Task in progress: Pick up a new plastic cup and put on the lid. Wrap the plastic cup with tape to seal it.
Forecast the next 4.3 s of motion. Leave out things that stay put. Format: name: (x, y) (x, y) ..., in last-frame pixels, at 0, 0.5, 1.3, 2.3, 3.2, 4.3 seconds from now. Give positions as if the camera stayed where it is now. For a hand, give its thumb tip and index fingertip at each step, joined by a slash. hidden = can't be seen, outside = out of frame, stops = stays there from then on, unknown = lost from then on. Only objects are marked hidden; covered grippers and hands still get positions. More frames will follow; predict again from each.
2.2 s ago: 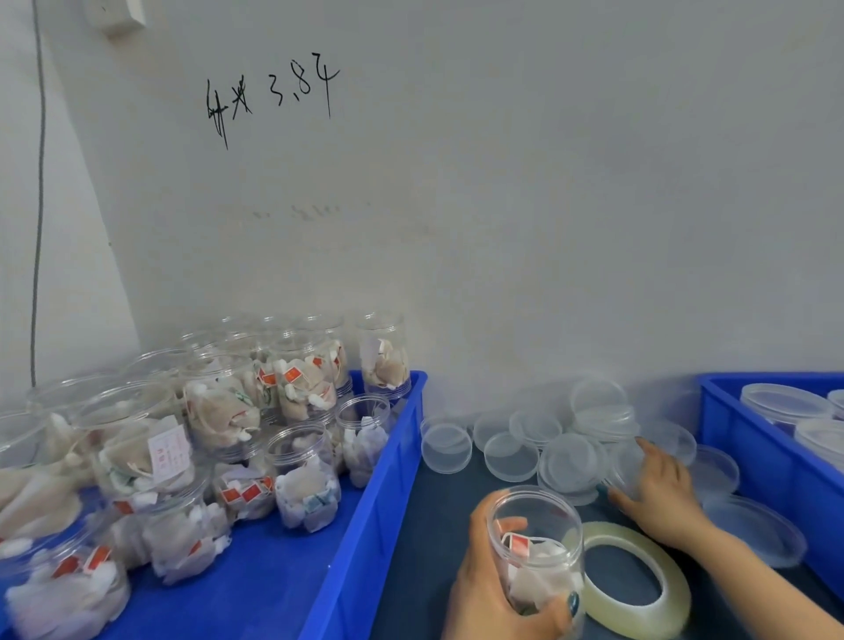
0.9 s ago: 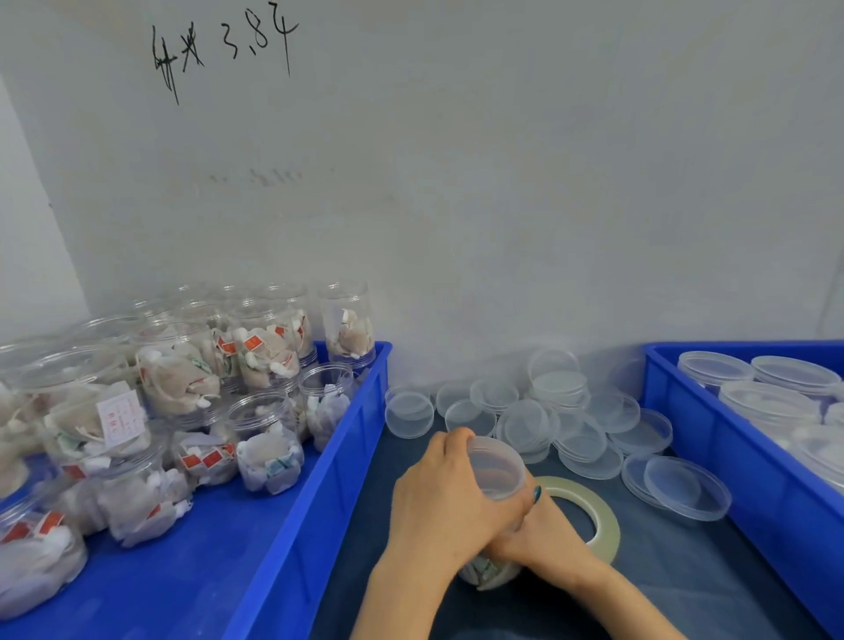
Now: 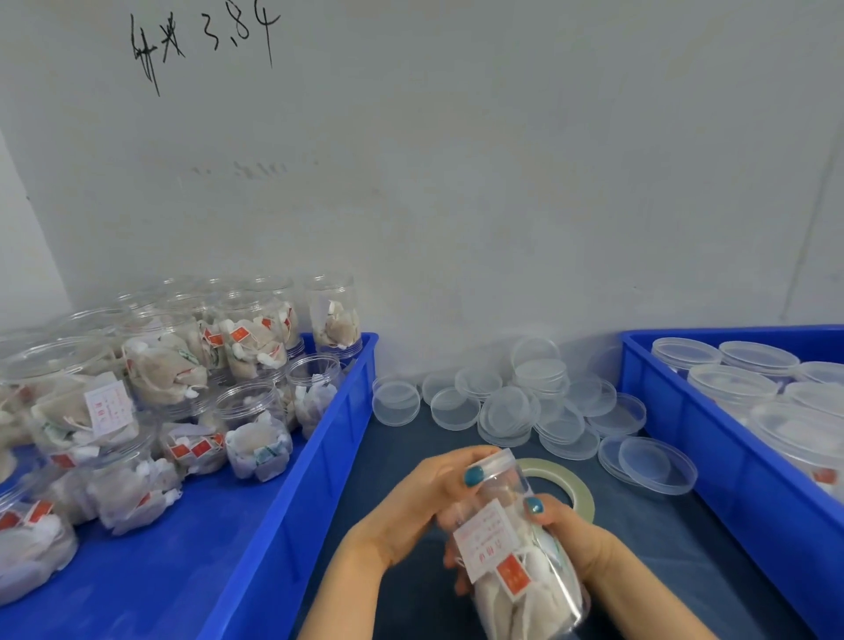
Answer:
clear plastic cup of tea bags with white label: (518, 554) (474, 507) stops
translucent round plastic lid: (485, 471) (462, 444) stops
roll of clear yellowish tape: (547, 499) (539, 500) (520, 442) (530, 441) (516, 455) (532, 455)
left hand: (485, 468)/(509, 459) (512, 468)/(463, 406) (512, 479)/(508, 435) (493, 447)/(485, 442) (514, 449)/(487, 418) (508, 456)/(499, 446)
right hand: (495, 508)/(434, 512) (530, 567)/(529, 517) (532, 472)/(508, 435) (522, 481)/(509, 450) (519, 490)/(507, 465) (533, 476)/(524, 465)

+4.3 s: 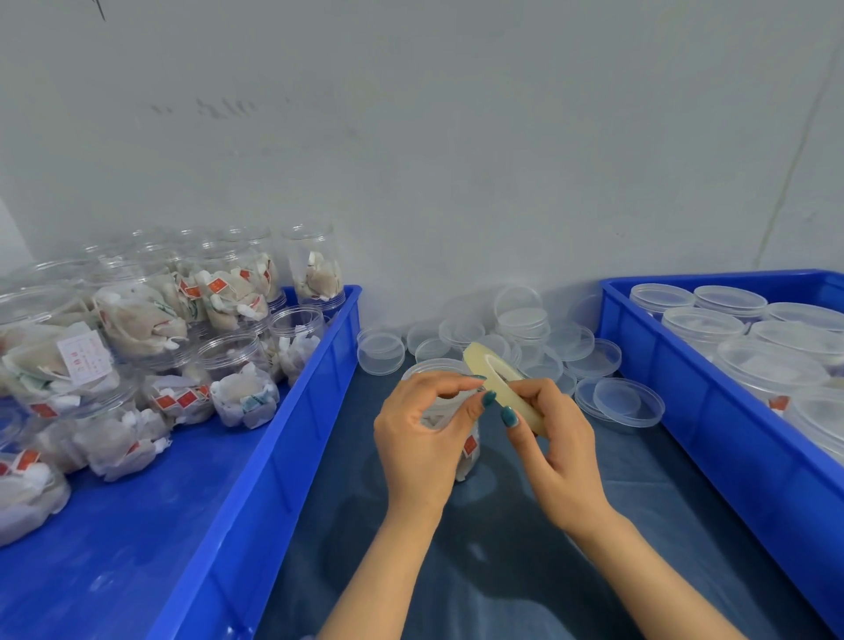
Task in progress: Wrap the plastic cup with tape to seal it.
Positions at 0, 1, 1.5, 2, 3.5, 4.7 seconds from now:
roll of clear yellowish tape: (509, 388) (518, 402) (543, 447) (535, 448) (558, 512) (553, 509)
left hand: (486, 390)/(478, 380) (511, 401)/(505, 388) (546, 435)/(551, 463) (553, 440)/(549, 461) (545, 467)/(541, 446) (521, 453)/(539, 442)
right hand: (510, 407)/(502, 399) (514, 408)/(518, 418) (545, 393)/(562, 439) (539, 403)/(553, 443) (514, 422)/(545, 471) (512, 403)/(537, 460)

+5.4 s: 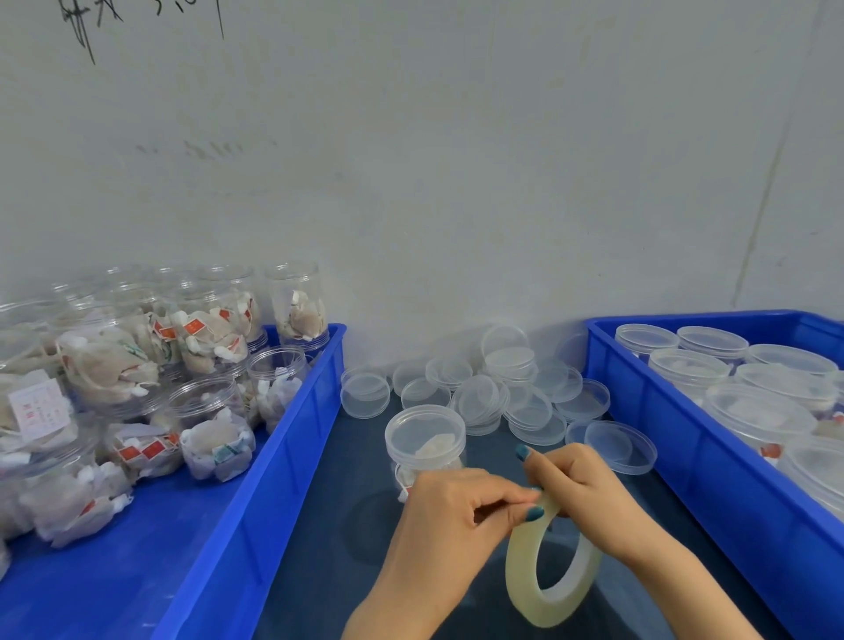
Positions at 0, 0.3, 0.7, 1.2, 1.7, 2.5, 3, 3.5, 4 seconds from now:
roll of clear yellowish tape: (554, 554) (562, 537) (554, 546) (557, 525) (533, 510) (528, 402) (537, 417) (538, 424) (509, 420)
left hand: (537, 507)/(548, 482) (549, 514)/(550, 477) (542, 502)/(540, 492) (530, 494)/(534, 474) (502, 483)/(511, 491) (478, 465)/(474, 473) (422, 483)/(412, 492) (398, 483)/(392, 487) (393, 464)/(387, 462)
right hand: (509, 449)/(541, 517) (533, 441)/(548, 502) (514, 446)/(545, 509) (531, 437)/(550, 495) (530, 441)/(563, 496) (504, 462)/(498, 425) (518, 446)/(536, 466) (500, 441)/(531, 468) (476, 444)/(497, 452)

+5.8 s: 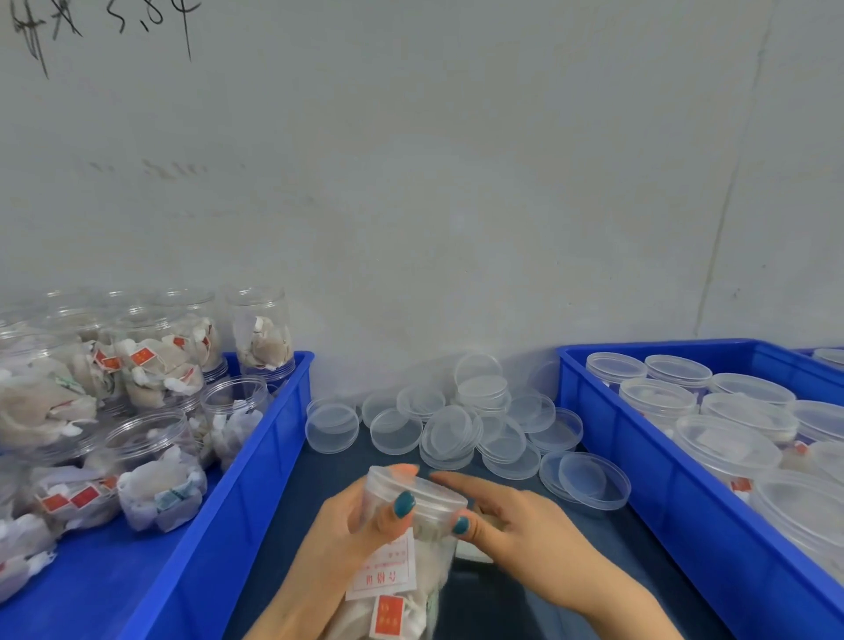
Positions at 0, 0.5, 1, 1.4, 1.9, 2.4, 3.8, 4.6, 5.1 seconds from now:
clear plastic cup of tea bags with white label: (398, 561) (419, 549) (433, 532) (389, 560) (410, 600) (420, 554) (415, 571) (399, 556) (426, 590)
translucent round plastic lid: (415, 490) (436, 477) (435, 484) (400, 482) (430, 504) (425, 481) (434, 482) (415, 475) (431, 496)
roll of clear yellowish tape: (477, 538) (514, 548) (513, 543) (473, 502) (500, 546) (488, 504) (501, 523) (491, 506) (498, 516)
left hand: outside/(405, 508) (433, 502)/(400, 423) (479, 561)/(413, 443) (432, 536)/(402, 473) unknown
right hand: (450, 520)/(420, 471) (436, 507)/(417, 468) (446, 507)/(429, 464) (449, 502)/(426, 464) (454, 527)/(428, 507) (431, 518)/(439, 480) (451, 519)/(428, 468) (468, 515)/(443, 465) (456, 526)/(432, 473)

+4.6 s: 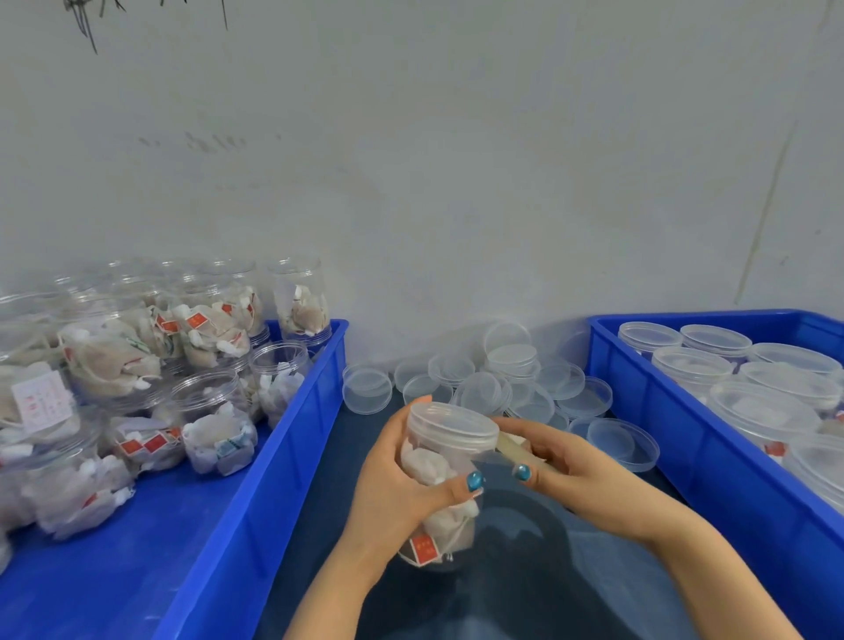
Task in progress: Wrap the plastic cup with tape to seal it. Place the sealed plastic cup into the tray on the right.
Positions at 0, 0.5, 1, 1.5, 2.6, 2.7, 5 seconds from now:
clear plastic cup of tea bags with white label: (442, 491) (463, 519) (469, 523) (461, 526) (450, 529) (450, 529) outside
translucent round plastic lid: (452, 426) (467, 445) (469, 459) (464, 472) (460, 470) (458, 470) outside
roll of clear yellowish tape: (524, 457) (527, 466) (531, 474) (531, 464) (534, 448) (531, 447) (519, 497)
left hand: (488, 489)/(441, 401) (489, 493)/(492, 431) (518, 526)/(460, 417) (488, 533)/(465, 424) (498, 508)/(486, 420) (492, 505)/(486, 418) (424, 517)/(439, 503)
right hand: (501, 463)/(478, 420) (491, 471)/(467, 427) (494, 490)/(475, 425) (491, 489)/(471, 433) (498, 485)/(476, 439) (499, 480)/(478, 440) outside

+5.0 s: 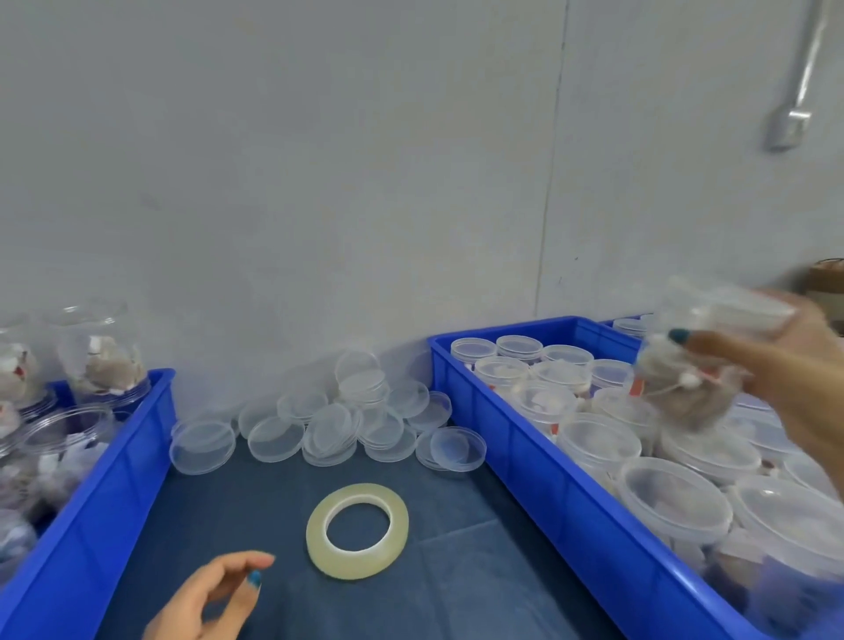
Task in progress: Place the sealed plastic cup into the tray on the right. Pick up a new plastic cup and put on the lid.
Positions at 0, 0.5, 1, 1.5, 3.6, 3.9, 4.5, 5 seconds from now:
clear plastic cup of tea bags: hidden hidden outside outside hidden (305, 504) (294, 514) (289, 525)
translucent round plastic lid: (276, 439) (276, 439) (276, 439) (276, 439) (276, 434) (259, 452) (274, 462) (281, 479)
left hand: (263, 576)/(274, 556) (257, 601)/(283, 576) outside outside (290, 449)/(242, 417) (268, 471)/(220, 426) (307, 476)/(308, 407) (327, 466)/(301, 433)

